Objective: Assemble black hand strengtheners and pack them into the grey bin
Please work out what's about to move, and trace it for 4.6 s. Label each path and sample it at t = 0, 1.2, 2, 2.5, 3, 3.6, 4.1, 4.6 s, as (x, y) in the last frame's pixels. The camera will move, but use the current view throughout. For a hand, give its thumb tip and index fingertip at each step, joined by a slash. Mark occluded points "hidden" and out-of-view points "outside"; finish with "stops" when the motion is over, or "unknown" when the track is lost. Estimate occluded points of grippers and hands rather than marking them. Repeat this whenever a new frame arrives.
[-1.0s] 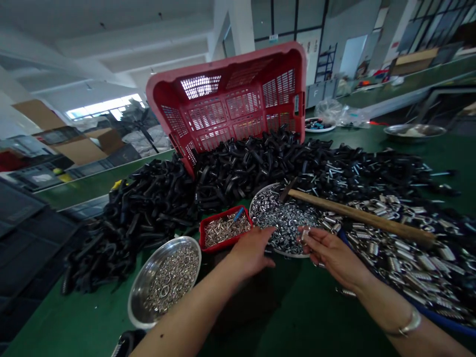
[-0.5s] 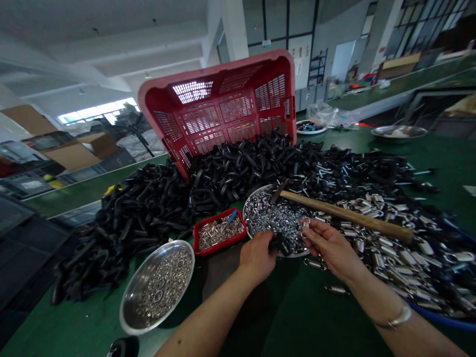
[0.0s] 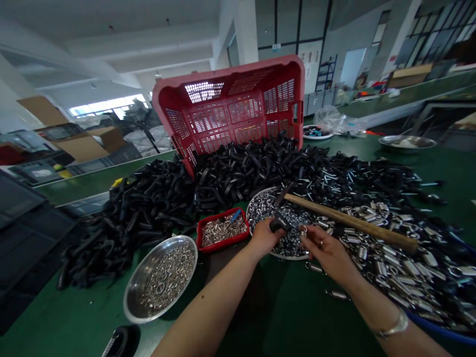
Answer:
black strengthener handle with slotted head: (277, 224) (246, 268) (244, 291) (240, 297) (238, 302) (233, 285) stops
steel coil spring: (303, 231) (263, 253) (244, 261) (249, 268) (251, 263) (234, 258) (231, 258) (225, 262)
left hand: (287, 233)/(285, 229) (253, 255)/(250, 256) (246, 278)/(245, 278) (240, 290)/(243, 290) (238, 284)/(243, 297) (224, 263)/(230, 271) (226, 263)/(232, 265) (223, 258)/(233, 264)
right hand: (302, 238)/(298, 228) (264, 264)/(258, 254) (236, 269)/(229, 264) (240, 269)/(240, 264) (244, 268)/(243, 263) (259, 225)/(262, 226) (229, 269)/(233, 265) (303, 189)/(301, 186)

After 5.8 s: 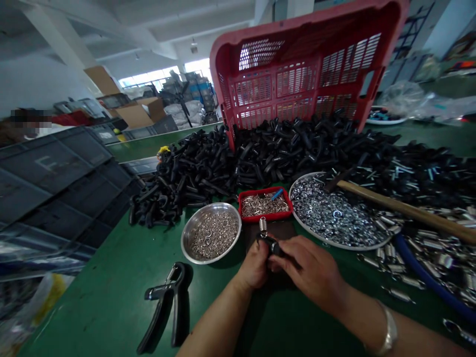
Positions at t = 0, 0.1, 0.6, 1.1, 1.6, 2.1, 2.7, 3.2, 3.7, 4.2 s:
black strengthener handle with slotted head: (268, 246) (269, 241) (270, 242) (269, 243) (269, 244) (279, 244) (276, 241) stops
steel coil spring: (263, 225) (262, 223) (261, 226) (262, 227) (265, 229) (278, 233) (292, 237) stops
wooden-handled hammer: (398, 204) (398, 204) (398, 204) (398, 204) (398, 204) (398, 204) (390, 201) (402, 203) (362, 252) (366, 252)
left hand: (262, 240)/(275, 245) (266, 235)/(272, 239) (271, 231)/(271, 238) (273, 231)/(269, 238) (280, 237)/(275, 241) (289, 260)/(274, 234) (259, 207)/(257, 205) (260, 204)/(260, 204) (268, 224)/(269, 224) (280, 223)/(277, 225)
right hand: (280, 256)/(275, 249) (282, 247)/(279, 239) (279, 236)/(283, 240) (280, 237)/(289, 262) (280, 234)/(287, 254) (290, 239)/(285, 235) (383, 204)/(387, 202) (379, 207)/(384, 199) (342, 247)/(340, 239) (344, 249)/(344, 241)

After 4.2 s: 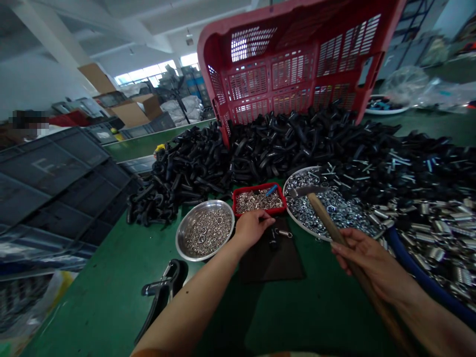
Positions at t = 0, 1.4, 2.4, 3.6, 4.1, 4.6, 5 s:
black strengthener handle with slotted head: (271, 237) (268, 236) (275, 225) (277, 235) (274, 237) (274, 242) (273, 245)
steel coil spring: (285, 233) (284, 233) hidden (279, 221) (275, 221) (275, 228) (274, 233)
wooden-handled hammer: (345, 250) (339, 250) (372, 211) stops
curved black strengthener handle: hidden hidden hidden (253, 228) (255, 230) (256, 233) (259, 236)
left hand: (273, 220)/(270, 221) (274, 251)/(266, 227) (271, 231)/(256, 216) (242, 207)/(256, 207) (255, 212)/(258, 221) (256, 212)/(259, 223) (258, 216)/(265, 232)
right hand: (333, 245)/(335, 236) (335, 252)/(318, 228) unknown

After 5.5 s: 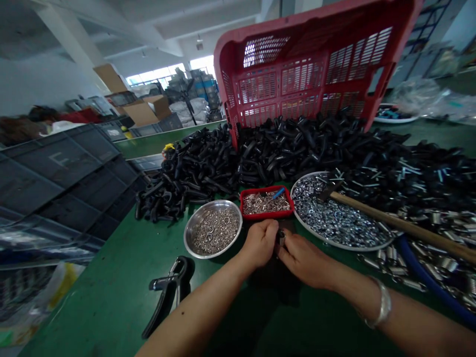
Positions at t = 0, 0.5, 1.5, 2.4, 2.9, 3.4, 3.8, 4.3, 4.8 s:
black strengthener handle with slotted head: (280, 250) (277, 242) (276, 251) (278, 283) (280, 253) stops
steel coil spring: (282, 238) (281, 227) (282, 243) (284, 265) (285, 237) stops
curved black strengthener handle: (271, 240) (269, 232) (273, 238) (274, 259) (276, 233) (264, 234) (264, 234) (264, 234) hidden
left hand: (275, 221)/(277, 236) (287, 242)/(270, 218) (296, 274)/(278, 217) (295, 309)/(276, 247) (294, 270)/(277, 224) (263, 206)/(261, 203) (257, 203)/(253, 201) (253, 211)/(257, 208) (274, 233)/(272, 232)
right hand: (276, 244)/(277, 247) (272, 232)/(268, 232) (286, 238)/(274, 221) (287, 269)/(272, 249) (283, 232)/(275, 221) (276, 204)/(276, 204) (280, 206)/(278, 206) (292, 227)/(287, 229) (291, 229)/(285, 231)

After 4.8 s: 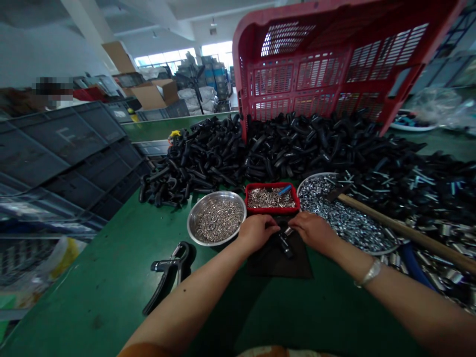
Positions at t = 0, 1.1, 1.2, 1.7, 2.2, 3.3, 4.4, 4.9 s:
black strengthener handle with slotted head: (283, 245) (284, 250) (284, 249) (284, 247) (283, 248) (278, 232) (272, 228) (271, 227)
wooden-handled hammer: (393, 224) (393, 224) (393, 224) (403, 237) (387, 243) (386, 223) stops
curved black strengthener handle: hidden (274, 227) (275, 227) (278, 228) (277, 228) (280, 249) stops
blue-handled pick tool: (285, 190) (285, 190) (285, 190) (285, 190) (285, 190) hidden (278, 188) (296, 175)
left hand: (279, 227)/(276, 227) (290, 264)/(277, 230) (291, 265)/(278, 230) (293, 265)/(279, 219) (292, 265)/(277, 221) (272, 225)/(263, 224) (273, 229)/(265, 215) (272, 228)/(265, 215)
right hand: (295, 226)/(288, 227) (315, 231)/(305, 220) (347, 225)/(340, 211) (390, 243)/(389, 225) (379, 251)/(373, 225) (289, 227)/(286, 227) (279, 190)/(277, 186) (285, 184)/(293, 172)

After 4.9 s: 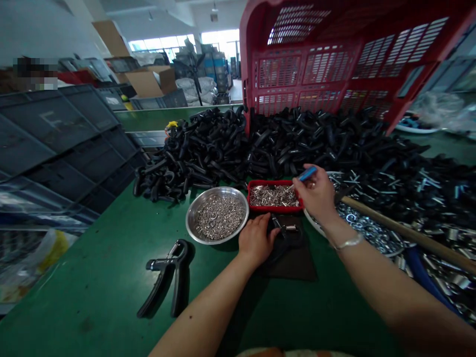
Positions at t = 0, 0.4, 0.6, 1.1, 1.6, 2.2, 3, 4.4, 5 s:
curved black strengthener handle: (283, 250) (283, 249) (282, 249) (281, 249) (281, 247) (283, 248) (277, 258) (283, 249) (282, 248)
blue-handled pick tool: (307, 174) (321, 221) (319, 217) (312, 216) (316, 211) (319, 190) (284, 178) stops
left hand: (277, 229)/(270, 214) (275, 229)/(270, 214) (276, 228)/(269, 214) (275, 228)/(270, 213) (275, 228)/(270, 214) (278, 231)/(272, 214) (225, 210)/(225, 210) (273, 228)/(274, 227) (273, 228)/(272, 227)
right hand: (294, 182)/(302, 170) (303, 225)/(305, 219) (303, 221)/(308, 215) (298, 218)/(305, 215) (302, 216)/(307, 212) (303, 193)/(305, 192) (223, 212)/(225, 205) (302, 223)/(297, 220) (303, 227)/(296, 223)

